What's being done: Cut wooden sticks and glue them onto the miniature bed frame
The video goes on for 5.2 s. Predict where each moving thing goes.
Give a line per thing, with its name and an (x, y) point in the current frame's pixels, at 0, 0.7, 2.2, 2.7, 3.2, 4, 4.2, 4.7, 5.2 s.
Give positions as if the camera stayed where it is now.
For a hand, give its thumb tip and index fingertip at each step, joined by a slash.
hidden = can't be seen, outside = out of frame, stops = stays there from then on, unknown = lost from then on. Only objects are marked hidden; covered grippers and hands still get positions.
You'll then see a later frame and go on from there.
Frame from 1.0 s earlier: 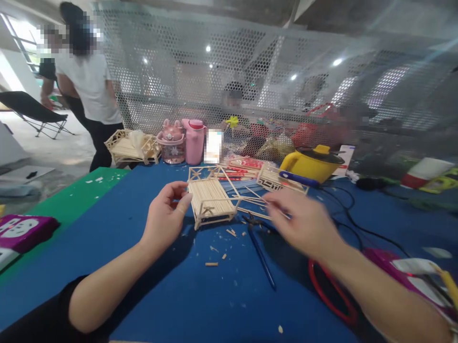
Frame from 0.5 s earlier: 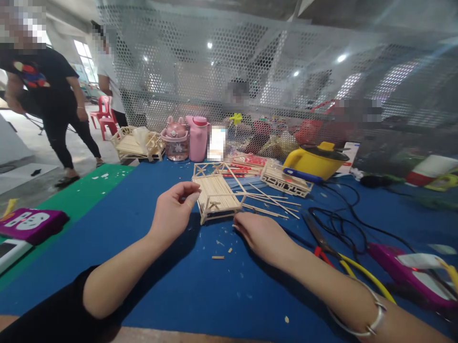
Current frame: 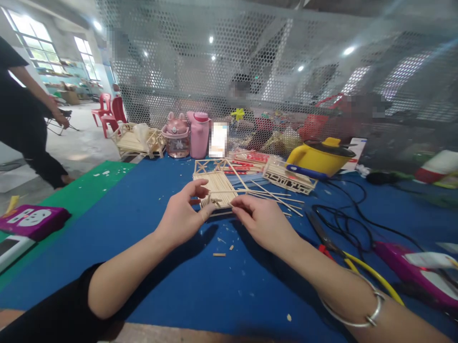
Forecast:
blue-handled cutting pliers: (292, 232) (292, 232) (292, 232) (292, 232) (292, 232) (292, 232) (292, 232) (293, 229) (326, 216)
short wooden stick piece: (230, 204) (222, 199) (218, 203) (216, 202) (225, 207) (277, 266) (270, 247) (255, 231) (274, 242)
left hand: (212, 203)/(208, 182) (212, 202)/(208, 183) (211, 202)/(208, 185) (210, 204)/(208, 186) (205, 202)/(206, 185) (278, 266)/(282, 274) (269, 248)/(267, 251) (266, 229)/(257, 231) (280, 247)/(273, 255)
right hand: (236, 207)/(231, 210) (226, 202)/(217, 200) (222, 206)/(219, 208) (221, 203)/(216, 204) (233, 210)/(228, 213) (290, 272)/(280, 268) (279, 259)/(287, 242) (301, 240)/(306, 258) (347, 272)/(331, 286)

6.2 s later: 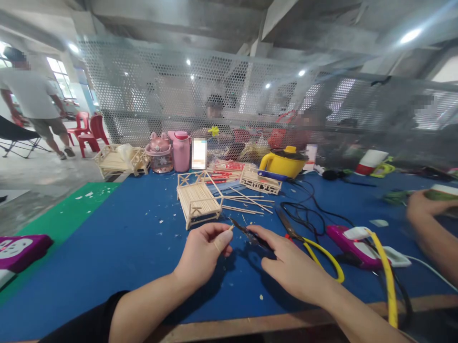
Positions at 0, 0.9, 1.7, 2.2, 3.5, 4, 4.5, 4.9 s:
blue-handled cutting pliers: (252, 237) (251, 239) (248, 242) (246, 245) hidden hidden (245, 221) (245, 221)
short wooden stick piece: (232, 227) (229, 226) (231, 231) (231, 236) (226, 231) (212, 212) (199, 210) (196, 209)
left hand: (238, 229)/(233, 232) (235, 228)/(228, 229) (234, 234)/(230, 234) (237, 238)/(239, 247) (227, 232)/(226, 214) (187, 203)/(177, 184) (192, 208)/(185, 189) (192, 209)/(185, 190)
right hand: (265, 254)/(244, 227) (264, 259)/(245, 227) (262, 262)/(239, 232) (257, 261)/(237, 242) (231, 231)/(226, 233) (213, 209)/(213, 211) (203, 208)/(202, 208) (202, 207)/(199, 207)

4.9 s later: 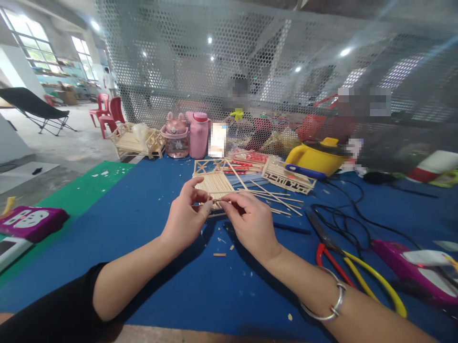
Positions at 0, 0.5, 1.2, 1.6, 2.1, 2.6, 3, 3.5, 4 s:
right hand: (224, 201)/(220, 200) (216, 199)/(210, 195) (225, 206)/(221, 198) (222, 205)/(217, 198) (216, 204)/(213, 201) (219, 201)/(211, 202) (220, 202)/(211, 199) (230, 202)/(224, 199) (218, 201)/(210, 195)

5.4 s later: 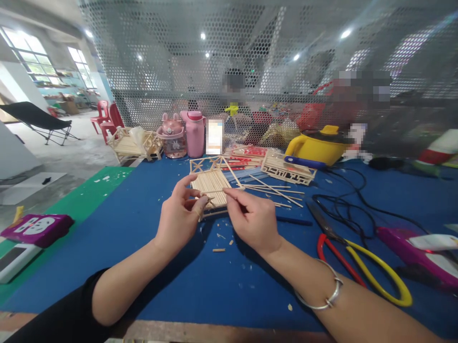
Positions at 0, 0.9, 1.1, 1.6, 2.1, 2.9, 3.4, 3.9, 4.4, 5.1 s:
left hand: (207, 197)/(196, 177) (206, 198)/(195, 175) (206, 199)/(195, 173) (202, 198)/(191, 173) (201, 195)/(193, 175) (208, 200)/(198, 178) (206, 200)/(198, 178) (207, 200)/(198, 178) (205, 204)/(203, 181) (190, 184)/(187, 181)
right hand: (229, 199)/(219, 192) (212, 202)/(203, 195) (213, 202)/(204, 195) (227, 195)/(227, 194) (249, 173)/(247, 182) (210, 195)/(209, 198) (205, 197)/(201, 199) (204, 197)/(204, 200) (203, 196)/(202, 200) (227, 170)/(219, 164)

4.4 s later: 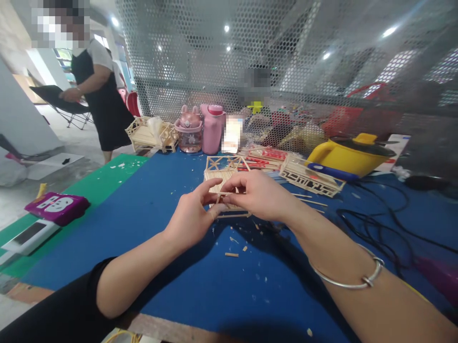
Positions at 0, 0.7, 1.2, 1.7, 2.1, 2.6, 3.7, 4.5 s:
short wooden stick piece: (232, 254) (232, 254) (232, 254) (232, 254) (232, 254) hidden (232, 199) (231, 198)
left hand: (224, 205)/(222, 181) (209, 182)/(205, 179) (164, 159)/(157, 151) unknown
right hand: (223, 196)/(220, 200) (255, 172)/(246, 164) (344, 180)/(332, 174) (337, 198)/(328, 188) (298, 205)/(295, 216) (231, 252)/(231, 256) (240, 196)/(234, 198) (247, 199)/(238, 174)

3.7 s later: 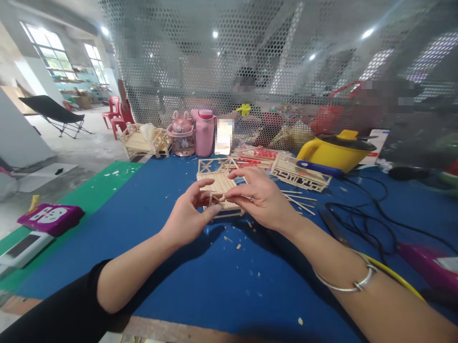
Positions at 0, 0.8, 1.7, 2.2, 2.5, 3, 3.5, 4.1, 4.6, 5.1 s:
blue-handled cutting pliers: (274, 233) (274, 233) (274, 233) (274, 233) (274, 233) (276, 242) (286, 203) (309, 238) (283, 238) (279, 246)
short wooden stick piece: (223, 199) (222, 198) (225, 212) (239, 211) (236, 203) (256, 216) (270, 235) (277, 255) (259, 219) (260, 230)
left hand: (221, 207)/(214, 182) (221, 201)/(213, 183) (230, 213)/(232, 229) (241, 212)/(240, 221) (236, 208)/(235, 216) (257, 217)/(254, 233) (270, 235)/(264, 248) (279, 251)/(260, 276) (255, 221)/(255, 238) (262, 233)/(265, 247)
right hand: (229, 196)/(224, 198) (237, 198)/(227, 175) (238, 200)/(226, 172) (250, 196)/(240, 168) (285, 253)/(279, 215) (294, 271)/(281, 222) (283, 221)/(300, 223) (300, 305)/(258, 225) (300, 271)/(267, 222) (287, 270)/(253, 232)

